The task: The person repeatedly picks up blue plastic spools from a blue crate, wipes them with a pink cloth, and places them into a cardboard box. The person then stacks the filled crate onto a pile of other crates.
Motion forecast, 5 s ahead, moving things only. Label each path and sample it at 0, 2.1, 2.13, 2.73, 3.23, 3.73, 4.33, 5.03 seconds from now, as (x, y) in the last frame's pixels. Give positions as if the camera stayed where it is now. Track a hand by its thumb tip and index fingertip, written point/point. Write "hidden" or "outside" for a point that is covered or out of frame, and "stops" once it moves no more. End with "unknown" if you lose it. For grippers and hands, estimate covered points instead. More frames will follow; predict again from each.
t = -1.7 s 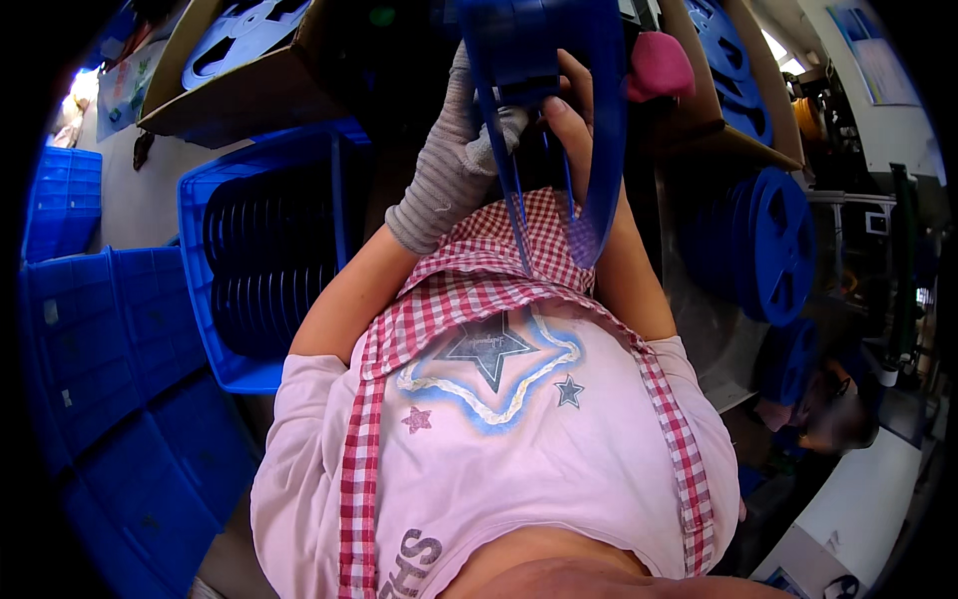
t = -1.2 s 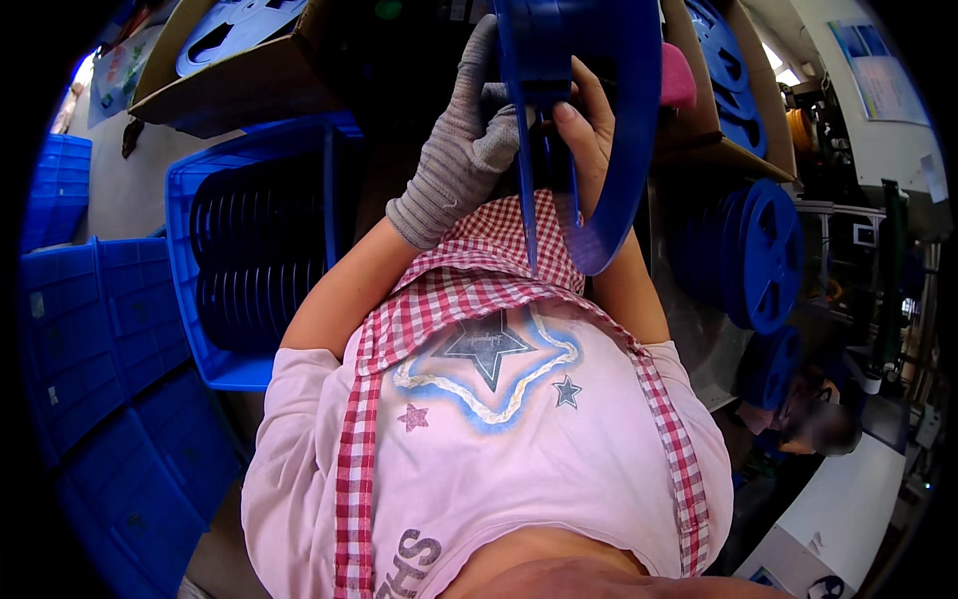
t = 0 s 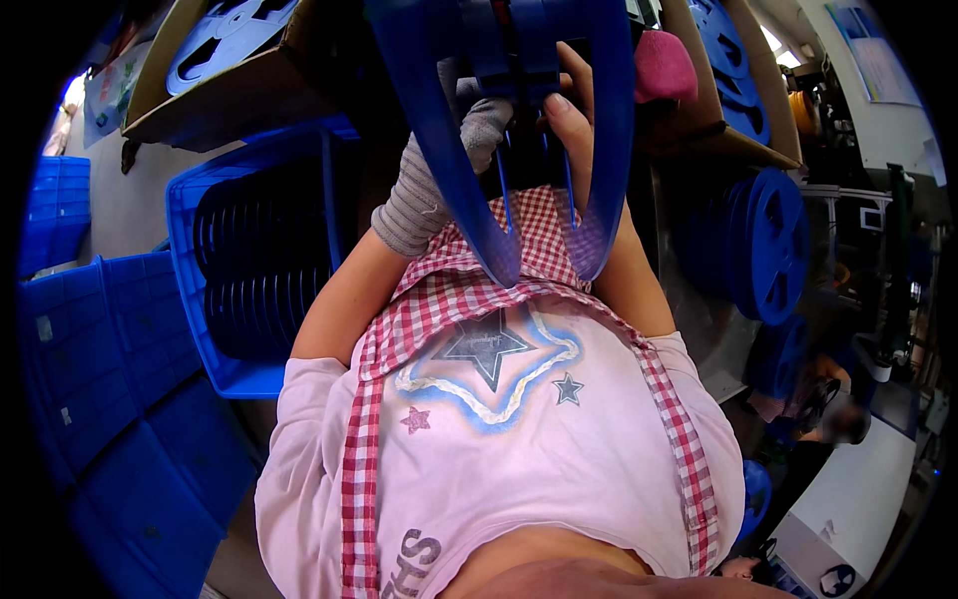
blue plastic spool: (512, 82) outside outside outside outside stops
left hand: (504, 123)/(509, 117) outside outside outside (369, 26)/outside (315, 249)/(305, 233) (362, 249)/(341, 237) (376, 257)/(353, 229)
right hand: (542, 102)/(549, 42) outside outside outside (637, 53)/outside (488, 224)/(479, 201) (487, 218)/(475, 202) outside

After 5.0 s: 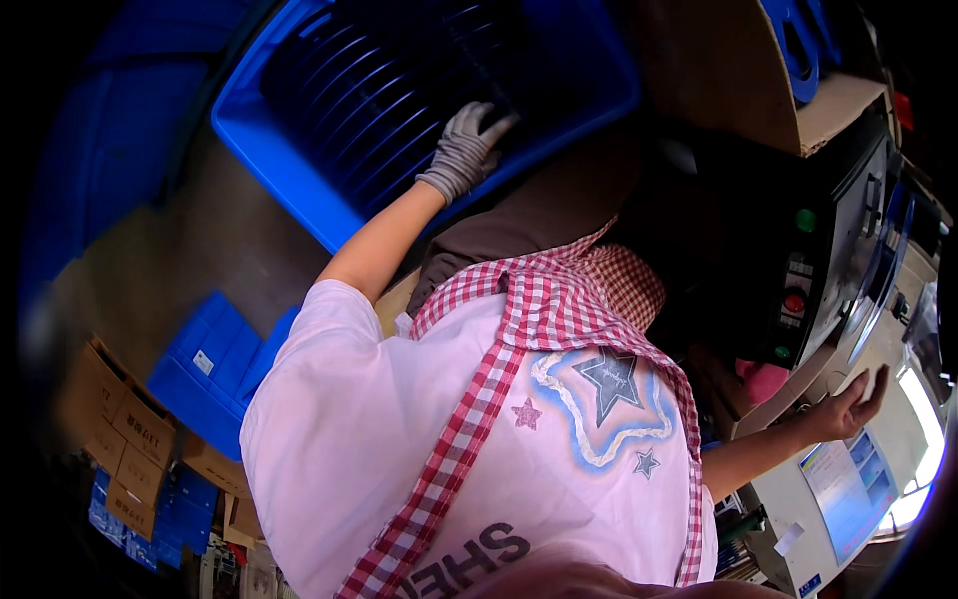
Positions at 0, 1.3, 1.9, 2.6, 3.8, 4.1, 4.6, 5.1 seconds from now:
blue plastic spool: (889, 255) (572, 205) (512, 147) hidden hidden hidden hidden hidden
blue crate filled with spools: (412, 90) (412, 90) (412, 90) (412, 90) (411, 121) (412, 116) (366, 110) (350, 104)
left hand: (493, 151)/(513, 117) (488, 120)/(497, 101) (478, 127)/(492, 106) (514, 143)/(513, 120) (452, 225)/(440, 187) (440, 225)/(450, 184) (377, 236)/(379, 208) (363, 220)/(355, 212)
right hand: (869, 374)/(884, 368) (685, 256)/(653, 230) (533, 129)/(525, 121) (594, 167)/(602, 126) (568, 87)/(596, 57) (571, 65)/(595, 35) (471, 37)/(487, 3) (483, 39)/(488, 18)

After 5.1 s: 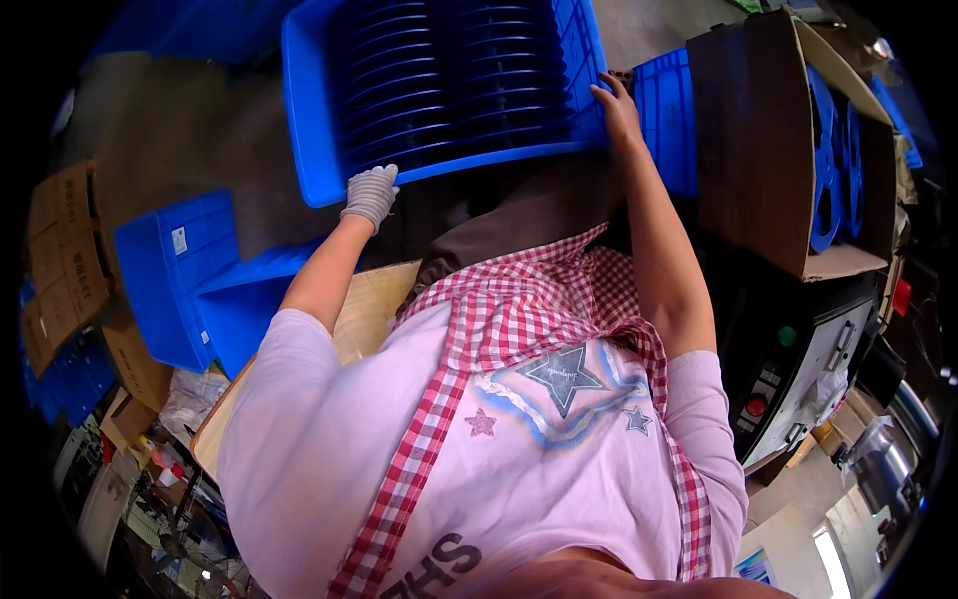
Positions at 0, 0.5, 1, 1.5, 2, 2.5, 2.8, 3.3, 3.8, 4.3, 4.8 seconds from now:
blue crate filled with spools: (446, 78) (457, 101) (439, 100) (424, 93) (333, 126) (326, 141) stops
left hand: (393, 191)/(389, 179) (416, 219)/(414, 194) (401, 234)/(402, 207) (353, 214)/(360, 202) (361, 220)/(356, 193) (446, 224)/(446, 209) (412, 186)/(411, 181) outside unknown
right hand: (588, 86)/(599, 73) (618, 175)/(628, 170) (593, 123)/(607, 114) (579, 128)/(589, 103) (465, 148)/(459, 127) (508, 145)/(502, 133) (529, 94)/(519, 91) outside unknown

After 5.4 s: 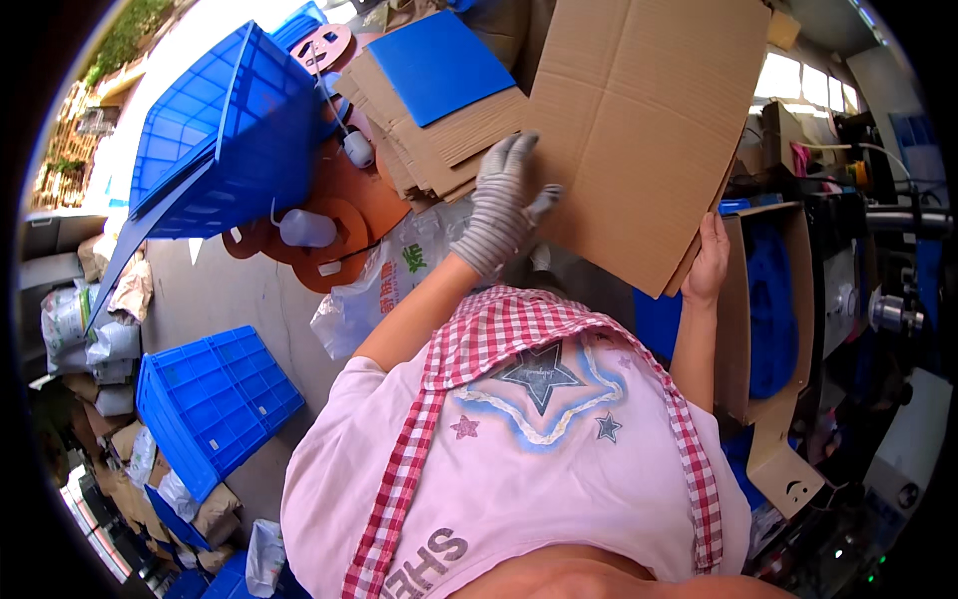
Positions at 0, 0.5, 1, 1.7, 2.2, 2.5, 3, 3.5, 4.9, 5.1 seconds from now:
brown cardboard sheet: (644, 127) (810, 345) (818, 475) (776, 542) (761, 547) (765, 555) (764, 566) (755, 585) (680, 597) (674, 588)
brown cardboard sheet: (659, 142) (807, 369) (808, 473) (745, 543) (746, 550) (755, 558) (752, 570) (743, 586) (695, 581) (692, 579)
left hand: (557, 189)/(530, 133) (770, 383)/(791, 293) (788, 480)/(815, 435) (755, 546)/(767, 529) (741, 539)/(747, 529) (747, 546)/(753, 536) (751, 558)/(753, 551) (744, 579)/(746, 573) (683, 592)/(676, 597) (687, 581)/(680, 584)
right hand: (709, 214)/(692, 194) (753, 389)/(768, 378) (775, 484)/(785, 481) (753, 546)/(755, 550) (746, 543)/(742, 546) (755, 550)/(752, 553) (758, 558)/(755, 561) (749, 579)/(746, 581) (699, 552)/(691, 551) (697, 552)/(691, 548)

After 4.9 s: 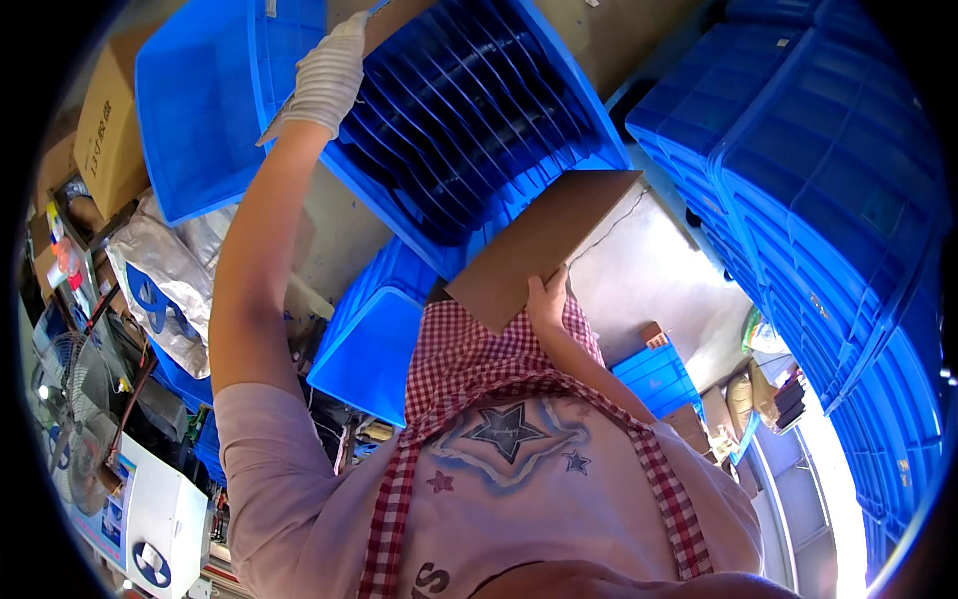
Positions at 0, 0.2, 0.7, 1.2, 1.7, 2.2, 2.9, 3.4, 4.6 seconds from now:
blue crate filled with spools: (457, 120) (457, 120) (457, 120) (457, 120) (457, 120) (457, 120) (464, 140) (471, 132) (475, 4)
brown cardboard sheet: (367, 37) (387, 45) (393, 24) (403, 39) (414, 32) (416, 31) (383, 51) stops
brown cardboard sheet: (542, 243) (539, 229) (567, 221) (561, 209) (555, 205) (547, 200) (549, 191) stops
left hand: (347, 55)/(359, 20) (336, 86)/(345, 59) (366, 35)/(361, 36) (372, 47)/(371, 41) (383, 49)/(382, 48) (395, 57)/(392, 55) (363, 97)/(364, 65) (304, 85)/(300, 66) outside
right hand: (533, 276)/(550, 260) (512, 254)/(528, 249) (543, 292)/(558, 283) (543, 243)/(552, 251) (536, 235)/(539, 234) (529, 226)/(533, 225) (516, 252)/(517, 252) (532, 241)/(536, 240) (592, 120)/(583, 125)

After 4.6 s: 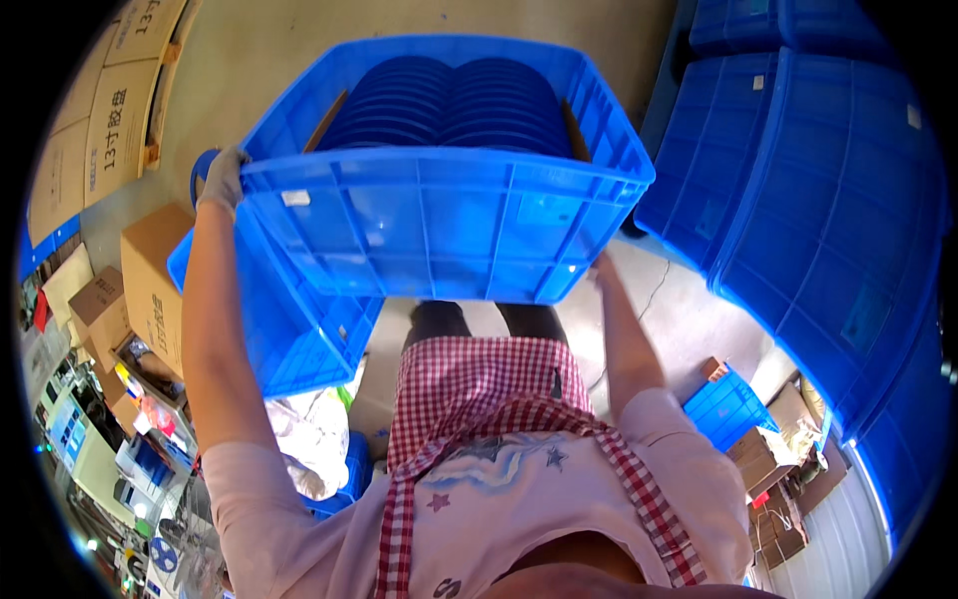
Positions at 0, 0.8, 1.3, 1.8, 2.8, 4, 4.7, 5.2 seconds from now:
blue crate filled with spools: (442, 168) (423, 223) hidden hidden hidden hidden hidden hidden
empty blue crate: (284, 314) (284, 314) (284, 314) (284, 314) (284, 314) (284, 314) (340, 345) (359, 318)
left hand: (244, 154)/(242, 158) (129, 210)/(127, 206) unknown
right hand: (592, 228)/(587, 230) (572, 312)/(558, 302) (838, 291)/(800, 159) unknown

